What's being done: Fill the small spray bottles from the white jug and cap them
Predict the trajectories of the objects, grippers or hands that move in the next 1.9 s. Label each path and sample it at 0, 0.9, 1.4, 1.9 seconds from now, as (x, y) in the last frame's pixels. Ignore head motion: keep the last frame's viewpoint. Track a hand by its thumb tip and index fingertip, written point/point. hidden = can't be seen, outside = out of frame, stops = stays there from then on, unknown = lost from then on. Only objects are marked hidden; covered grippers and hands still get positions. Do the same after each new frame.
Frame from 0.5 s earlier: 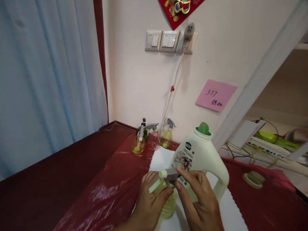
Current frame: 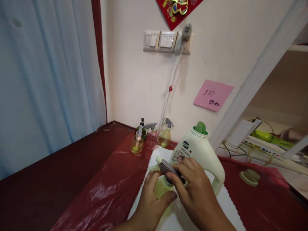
ribbed yellow-green bottle: (163, 191) (164, 198) (162, 191) (165, 192)
gray and green spray head: (167, 168) (167, 167) (162, 163) (162, 159)
left hand: (176, 189)/(170, 174) (172, 185)/(172, 172) (168, 181)/(166, 174) (174, 183)/(164, 177)
right hand: (170, 171)/(169, 174) (169, 170)/(168, 175) (165, 168)/(167, 170) (162, 166)/(168, 166)

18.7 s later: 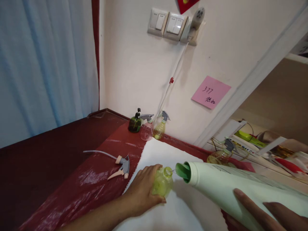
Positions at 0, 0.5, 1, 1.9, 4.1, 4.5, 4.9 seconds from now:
gray and pink spray head: (124, 166) (124, 166) (124, 166) (124, 166) (165, 148) (169, 163) (176, 169)
left hand: (164, 204)/(162, 168) (165, 204)/(162, 167) (162, 202)/(161, 167) (157, 195)/(154, 162) (168, 153)/(162, 142) (166, 164)/(163, 156) (173, 173)/(168, 161)

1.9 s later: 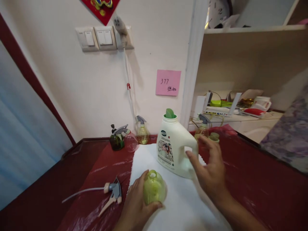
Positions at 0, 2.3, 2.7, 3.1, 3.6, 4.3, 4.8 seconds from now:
round translucent yellow bottle: (154, 189) (154, 185) (156, 186) (159, 186) (160, 189) (154, 195) (151, 199)
gray and pink spray head: (115, 191) (130, 162) (147, 171) (153, 174) (155, 174) (151, 168) (150, 168)
left hand: (157, 204)/(146, 172) (143, 161)/(137, 152) (148, 172)/(147, 163) (156, 178)/(153, 166) (157, 176)/(156, 166) (161, 183)/(157, 173) (158, 181)/(159, 178)
right hand: (189, 150)/(197, 138) (154, 199)/(152, 169) (156, 199)/(152, 169) (157, 198)/(153, 167) (165, 183)/(159, 160) (154, 172)/(155, 176) (153, 171)/(154, 173)

